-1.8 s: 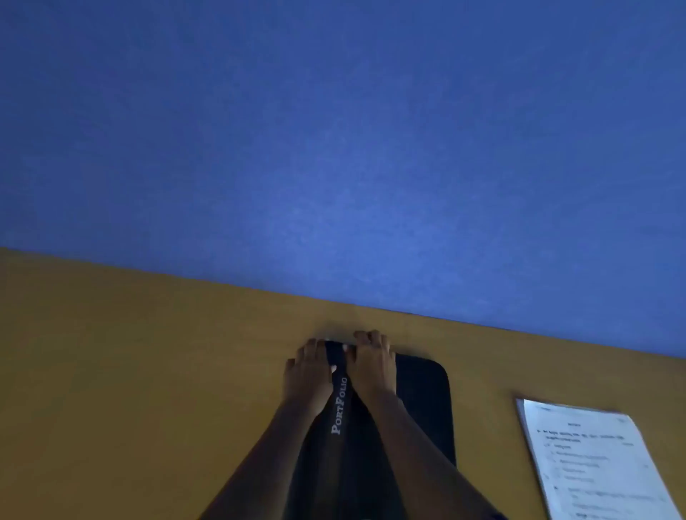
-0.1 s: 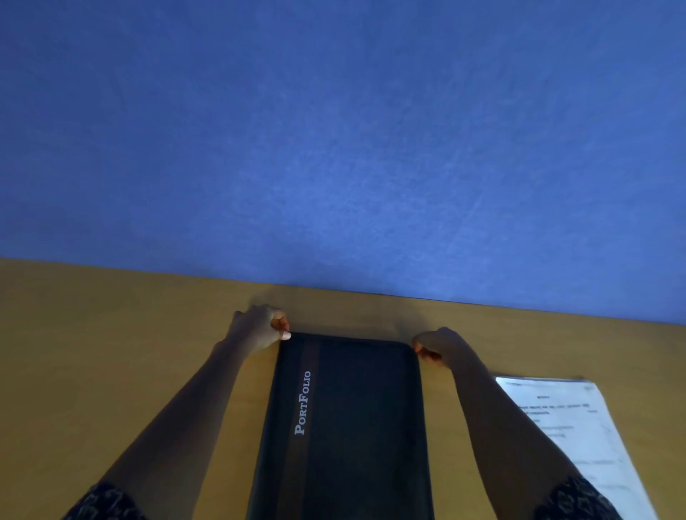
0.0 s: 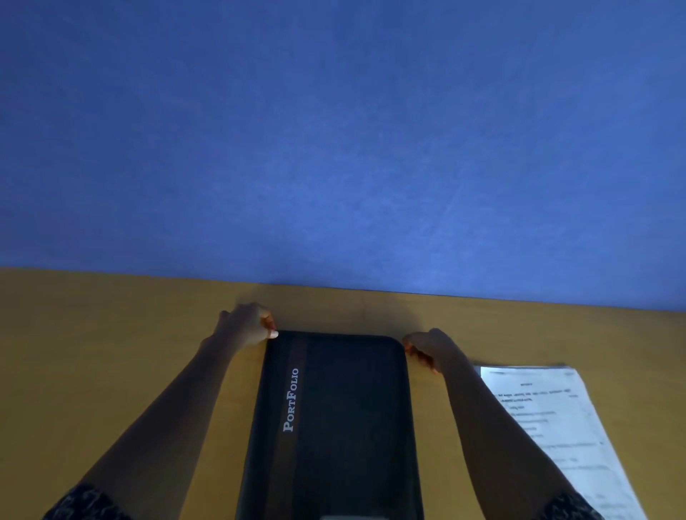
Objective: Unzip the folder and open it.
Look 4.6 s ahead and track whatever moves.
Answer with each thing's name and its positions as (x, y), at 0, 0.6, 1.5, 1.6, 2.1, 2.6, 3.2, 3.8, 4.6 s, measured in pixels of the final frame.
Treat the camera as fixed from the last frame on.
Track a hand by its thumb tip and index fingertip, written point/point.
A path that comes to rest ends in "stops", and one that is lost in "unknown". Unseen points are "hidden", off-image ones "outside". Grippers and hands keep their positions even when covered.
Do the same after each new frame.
left hand: (275, 333)/(270, 330) (396, 343)/(392, 337) (411, 395)/(423, 388) (412, 440)/(426, 438) (410, 477)/(418, 474) (413, 483)/(420, 464) outside outside outside
right hand: (413, 348)/(415, 353) (414, 357)/(408, 355) (431, 499)/(419, 482) (432, 497)/(420, 483) outside/(427, 519) outside outside outside outside

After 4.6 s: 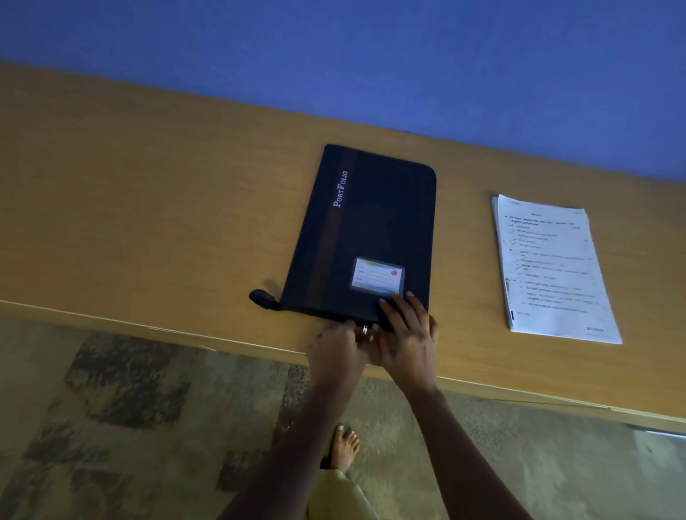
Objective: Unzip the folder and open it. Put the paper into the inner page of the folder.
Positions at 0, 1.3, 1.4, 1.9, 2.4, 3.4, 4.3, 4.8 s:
black zippered portfolio folder: (364, 234) (364, 234) (364, 234) (371, 237) (356, 225) (294, 222) (297, 230) (291, 226)
left hand: (369, 335)/(357, 333) (263, 317)/(253, 308) (263, 312)/(248, 297) (317, 257)/(303, 266) (319, 188)/(321, 232) (151, 185)/(156, 190) (174, 198)/(155, 185) (437, 230)/(436, 224)
right hand: (382, 328)/(386, 306) (393, 335)/(388, 308) (399, 327)/(405, 301) (432, 280)/(433, 282) (384, 214)/(386, 202) (231, 229)/(239, 211) (273, 244)/(278, 231) (481, 238)/(487, 231)

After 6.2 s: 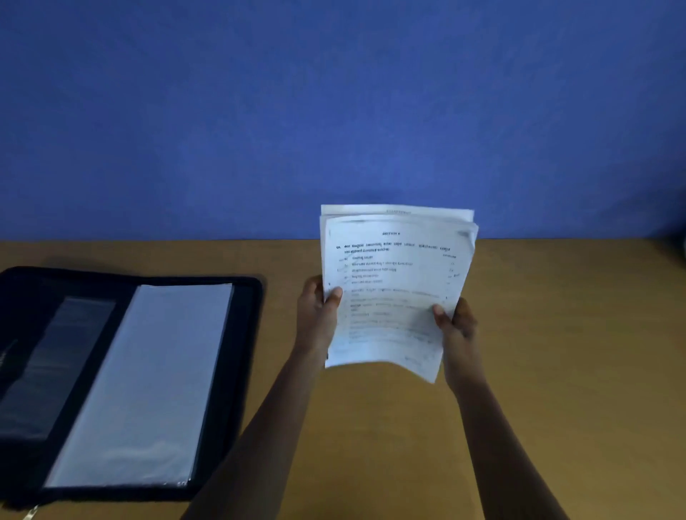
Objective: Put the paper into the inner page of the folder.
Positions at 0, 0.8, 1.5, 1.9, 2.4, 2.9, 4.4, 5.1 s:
stack of printed papers: (392, 292) (394, 268) (373, 273) (404, 290) (404, 294) (400, 307) (361, 335) (310, 381)
left hand: (338, 292)/(335, 282) (341, 284)/(347, 271) (350, 302)/(349, 301) (318, 295)/(315, 290) (323, 280)/(327, 271) (321, 299)/(327, 285) (237, 393)/(224, 361) outside
right hand: (434, 311)/(431, 301) (425, 305)/(422, 286) (416, 307)/(411, 295) (462, 318)/(450, 308) (466, 323)/(455, 309) (454, 339)/(445, 326) (402, 370)/(395, 361) (348, 427)/(352, 411)

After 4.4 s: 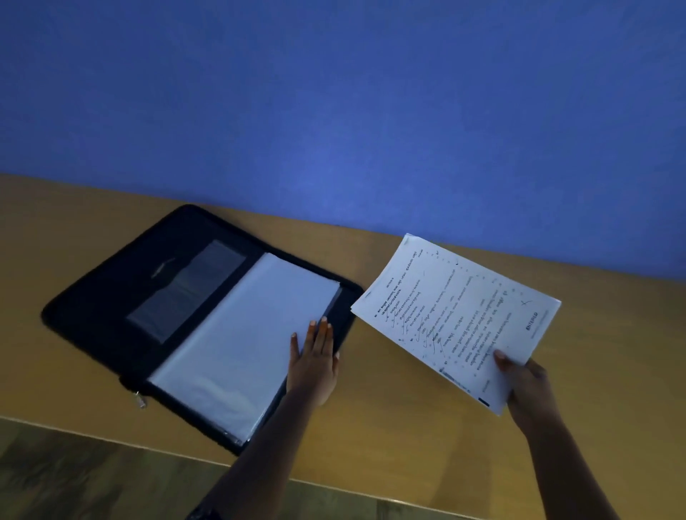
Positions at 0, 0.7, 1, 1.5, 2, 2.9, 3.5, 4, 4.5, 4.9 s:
stack of printed papers: (456, 318) (407, 350) (411, 352) (420, 345) (413, 335) (414, 334) (415, 320) (380, 329) (370, 362) (364, 375)
left hand: (335, 349)/(324, 321) (237, 474)/(251, 437) (292, 396)/(273, 377) (289, 385)/(286, 386) (281, 381)/(280, 390) (279, 398)/(280, 371) (293, 399)/(284, 358) (289, 402)/(284, 356) (300, 400)/(287, 357) (293, 380)/(287, 370)
right hand: (496, 355)/(491, 345) (446, 393)/(446, 382) (449, 395)/(450, 384) (460, 384)/(458, 375) (456, 366)/(451, 359) (461, 363)/(456, 354) (460, 356)/(454, 347) (431, 357)/(423, 349) (418, 386)/(412, 378) (416, 402)/(410, 394)

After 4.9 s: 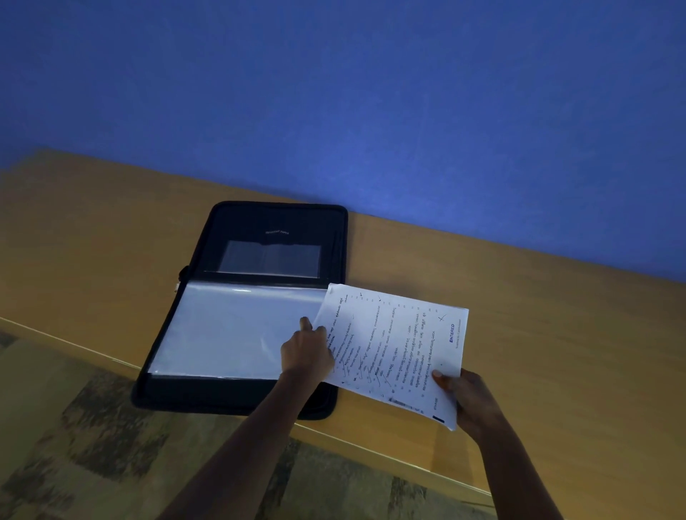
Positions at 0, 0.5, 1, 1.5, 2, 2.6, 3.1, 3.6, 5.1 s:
stack of printed papers: (386, 350) (387, 352) (387, 340) (381, 340) (380, 341) (374, 338) (370, 342) (372, 346) (239, 333)
left hand: (322, 346)/(317, 338) (318, 310)/(323, 297) (320, 302)/(326, 291) (316, 303)/(327, 291) (323, 313)/(325, 285) (325, 319)/(326, 296) (320, 338)/(319, 306) (307, 374)/(307, 377) (302, 387)/(303, 392)
right hand: (433, 377)/(428, 371) (434, 381)/(428, 376) (440, 370)/(433, 365) (432, 368)/(426, 362) (432, 366)/(426, 359) (422, 361)/(415, 355) (416, 362)/(410, 354) (419, 366)/(412, 358) (319, 348)/(311, 349)

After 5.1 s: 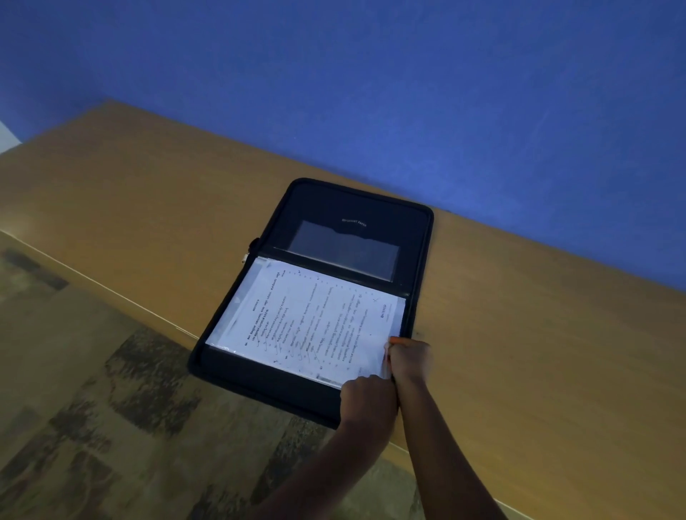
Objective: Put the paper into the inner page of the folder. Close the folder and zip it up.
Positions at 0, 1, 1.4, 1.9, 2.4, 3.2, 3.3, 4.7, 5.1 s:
black zippered portfolio folder: (330, 274) (330, 270) (335, 277) (355, 276) (360, 279) (419, 310) (427, 309) (424, 320) (424, 320)
stack of printed papers: (310, 322) (311, 321) (353, 325) (408, 289) (411, 295) (424, 329) (428, 369) hidden hidden
left hand: (380, 392)/(379, 397) (243, 307)/(226, 300) (284, 346)/(268, 349) (401, 362)/(407, 374) (284, 326)/(289, 337) (344, 335)/(347, 327) (360, 356)/(362, 345) (304, 337)/(311, 329) (309, 335)/(319, 329)
right hand: (394, 351)/(384, 350) (414, 371)/(407, 366) (464, 307)/(457, 301) (476, 344)/(489, 333) (475, 367)/(498, 365) (437, 405)/(452, 416) (437, 406)/(450, 417) (326, 357)/(323, 357) (317, 347)/(319, 350)

